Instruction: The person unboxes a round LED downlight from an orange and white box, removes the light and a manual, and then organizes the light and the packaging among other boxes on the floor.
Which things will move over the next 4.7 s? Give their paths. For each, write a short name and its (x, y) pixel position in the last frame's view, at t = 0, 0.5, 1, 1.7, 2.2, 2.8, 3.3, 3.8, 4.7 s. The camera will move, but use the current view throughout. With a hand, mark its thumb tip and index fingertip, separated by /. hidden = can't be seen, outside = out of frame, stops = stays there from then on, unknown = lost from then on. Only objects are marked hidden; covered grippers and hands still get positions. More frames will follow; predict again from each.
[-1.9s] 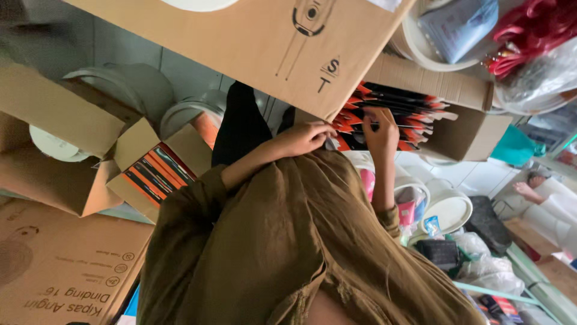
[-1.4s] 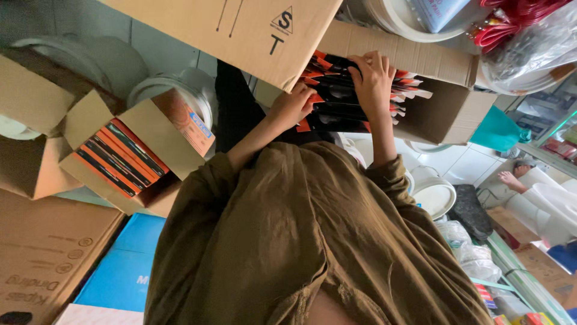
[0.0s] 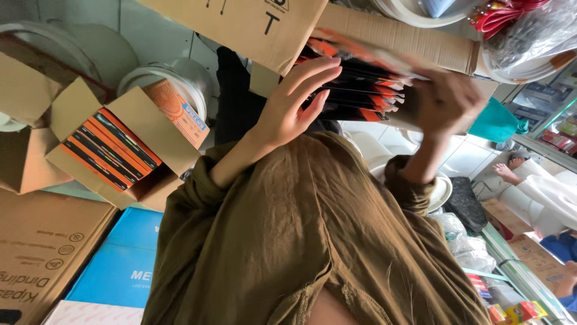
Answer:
orange and black downlight box: (374, 61) (408, 42) outside outside outside outside outside outside outside
left hand: (325, 95)/(335, 73) (267, 92)/(252, 22) outside outside outside outside outside (78, 12)/outside (56, 36)/outside
right hand: (419, 75)/(424, 72) (511, 48)/(515, 39) (407, 10)/outside outside outside outside outside outside outside

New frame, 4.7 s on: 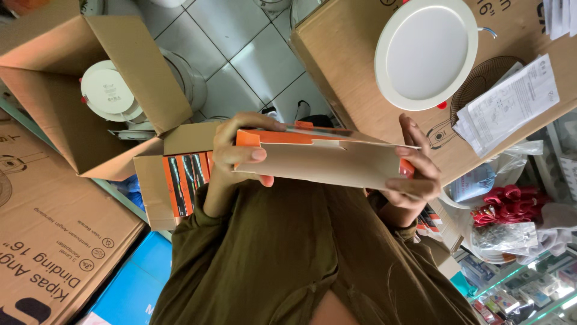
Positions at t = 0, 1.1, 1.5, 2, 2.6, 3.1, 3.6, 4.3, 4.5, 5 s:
orange and black downlight box: (325, 155) (330, 148) (335, 139) (330, 144) (327, 147) (325, 149) (326, 144) (319, 132) stops
left hand: (272, 186)/(264, 148) (282, 182)/(274, 149) (274, 148)/(273, 133) (278, 159)/(282, 130) (261, 198)/(282, 160) (272, 202)/(285, 164) (273, 172)/(273, 156) (262, 174)/(258, 154) (267, 183)/(251, 154) (278, 174)/(250, 149)
right hand: (380, 191)/(390, 180) (378, 180)/(374, 160) (390, 161)/(414, 139) (377, 164)/(369, 140) (405, 191)/(400, 159) (401, 187)/(387, 170) (393, 154)/(398, 131) (394, 146)/(380, 115) (394, 151)/(383, 113) (390, 146)/(387, 111)

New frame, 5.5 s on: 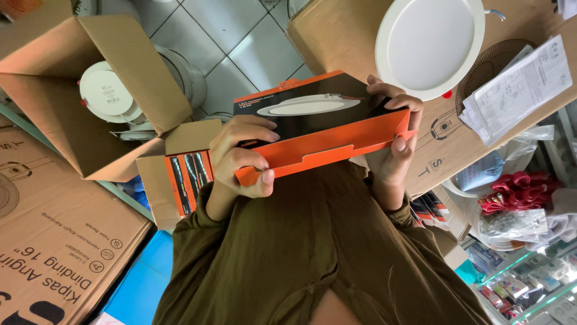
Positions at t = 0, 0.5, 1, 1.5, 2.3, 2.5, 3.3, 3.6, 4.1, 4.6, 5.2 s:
orange and black downlight box: (320, 126) (316, 126) (313, 125) (310, 124) (311, 121) (312, 120) (298, 113) (299, 112) (310, 114) stops
left hand: (276, 165)/(262, 157) (270, 157)/(248, 150) (277, 169)/(255, 161) (282, 168)/(263, 161) (281, 164)/(262, 158) (281, 165)/(262, 158) (284, 179)/(260, 167) (267, 176)/(245, 159) (249, 157)/(230, 132) (252, 147)/(234, 138) (271, 161)/(231, 148)
right hand: (398, 138)/(392, 105) (386, 133)/(388, 104) (387, 129)/(391, 109) (386, 122)/(385, 107) (386, 120)/(389, 106) (390, 120)/(392, 105) (367, 119)/(384, 91) (380, 120)/(396, 96) (337, 143)/(395, 91) (353, 140)/(402, 99) (355, 139)/(404, 98)

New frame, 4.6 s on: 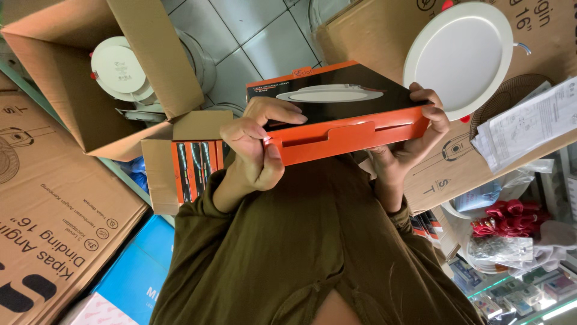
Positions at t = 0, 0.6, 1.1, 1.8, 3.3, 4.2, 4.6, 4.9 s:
orange and black downlight box: (335, 113) (336, 113) (342, 118) (331, 123) (308, 152) (304, 143) (361, 146) (371, 155)
left hand: (271, 139)/(259, 128) (291, 155)/(258, 137) (317, 186)/(277, 155) (312, 165)/(293, 143) (309, 150)/(328, 126) (310, 127)/(333, 121) (284, 109)/(314, 63) (300, 194)/(290, 154)
right hand: (371, 145)/(424, 110) (373, 144)/(427, 109) (362, 144)/(399, 112) (349, 150)/(367, 133) (315, 168)/(314, 159) (335, 162)/(364, 132) (395, 164)/(434, 144) (428, 164)/(457, 142)

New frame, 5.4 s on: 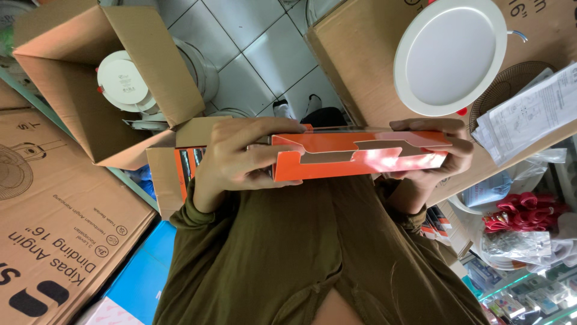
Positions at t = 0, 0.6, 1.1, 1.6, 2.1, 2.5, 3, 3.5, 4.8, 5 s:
orange and black downlight box: (359, 153) (341, 138) (346, 140) (340, 150) (337, 150) (340, 146) (338, 135) (334, 126) (327, 133) (318, 143)
left hand: (301, 179)/(290, 151) (303, 163)/(289, 138) (304, 165)/(320, 149) (302, 183)/(288, 160) (306, 191)/(293, 154) (299, 183)/(278, 156) (305, 166)/(270, 124) (311, 163)/(299, 129) (306, 167)/(291, 142) (278, 181)/(254, 147)
right hand: (393, 173)/(427, 135) (373, 148)/(394, 130) (385, 149)/(403, 160) (394, 162)/(402, 158) (395, 162)/(403, 163) (378, 164)/(390, 141) (324, 152)/(315, 150) (324, 146)/(321, 138) (328, 163)/(347, 141) (368, 157)/(401, 136)

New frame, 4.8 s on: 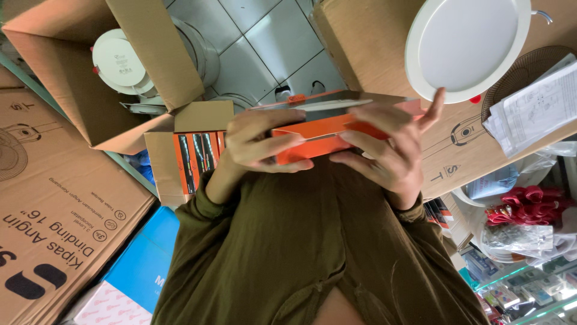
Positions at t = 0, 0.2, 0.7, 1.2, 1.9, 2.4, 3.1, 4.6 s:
orange and black downlight box: (334, 125) (325, 135) (301, 153) (304, 154) (305, 160) (306, 151) (329, 141) (323, 119)
left hand: (311, 161)/(296, 135) (281, 175)/(258, 139) (245, 199)/(219, 159) (245, 196)/(239, 160) (251, 194)/(246, 163) (257, 192)/(245, 159) (288, 185)/(268, 156) (343, 145)/(360, 125)
right hand: (334, 156)/(354, 134) (376, 150)/(412, 129) (370, 175)/(388, 142) (371, 188)/(406, 153) (370, 194)/(370, 163) (366, 183)/(374, 154) (390, 163)/(418, 142) (356, 161)/(407, 135)

